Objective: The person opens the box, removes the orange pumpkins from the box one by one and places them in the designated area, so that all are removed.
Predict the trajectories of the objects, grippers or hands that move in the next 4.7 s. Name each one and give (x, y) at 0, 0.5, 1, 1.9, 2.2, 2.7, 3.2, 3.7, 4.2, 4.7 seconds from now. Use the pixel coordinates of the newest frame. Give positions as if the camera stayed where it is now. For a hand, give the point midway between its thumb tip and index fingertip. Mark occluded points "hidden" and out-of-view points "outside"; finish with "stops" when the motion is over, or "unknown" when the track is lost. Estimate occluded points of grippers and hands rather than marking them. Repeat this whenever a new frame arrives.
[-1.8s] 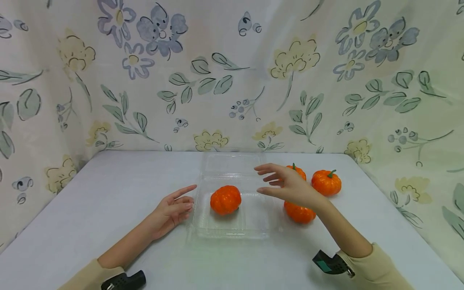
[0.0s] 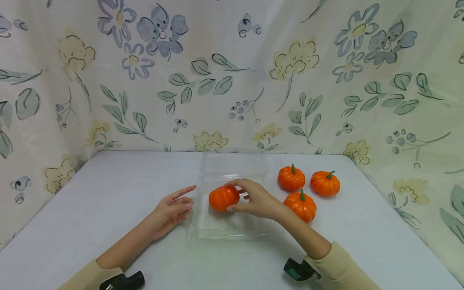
small orange pumpkin: (224, 198) (224, 198) (225, 198) (231, 198) (235, 198) (242, 198) (245, 198) stops
right hand: (226, 199) (224, 200) (224, 199) (232, 198) (235, 195) (239, 192) (241, 195) (241, 202) (241, 206) (242, 201)

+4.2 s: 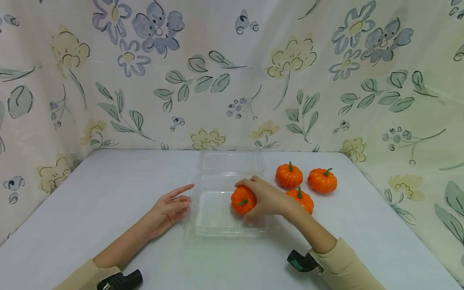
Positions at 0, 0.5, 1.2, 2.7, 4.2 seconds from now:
small orange pumpkin: (244, 201) (244, 198) (244, 195) (268, 190) (313, 187)
right hand: (239, 204) (240, 199) (241, 194) (267, 191) (314, 188)

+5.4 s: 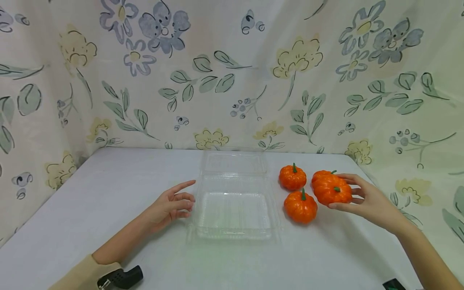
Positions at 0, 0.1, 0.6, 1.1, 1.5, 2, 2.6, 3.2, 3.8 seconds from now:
small orange pumpkin: (333, 191) (333, 191) (339, 193) (339, 197) (338, 203) (338, 208) (338, 211) stops
right hand: (335, 191) (335, 190) (341, 192) (342, 197) (341, 202) (340, 207) (340, 210) stops

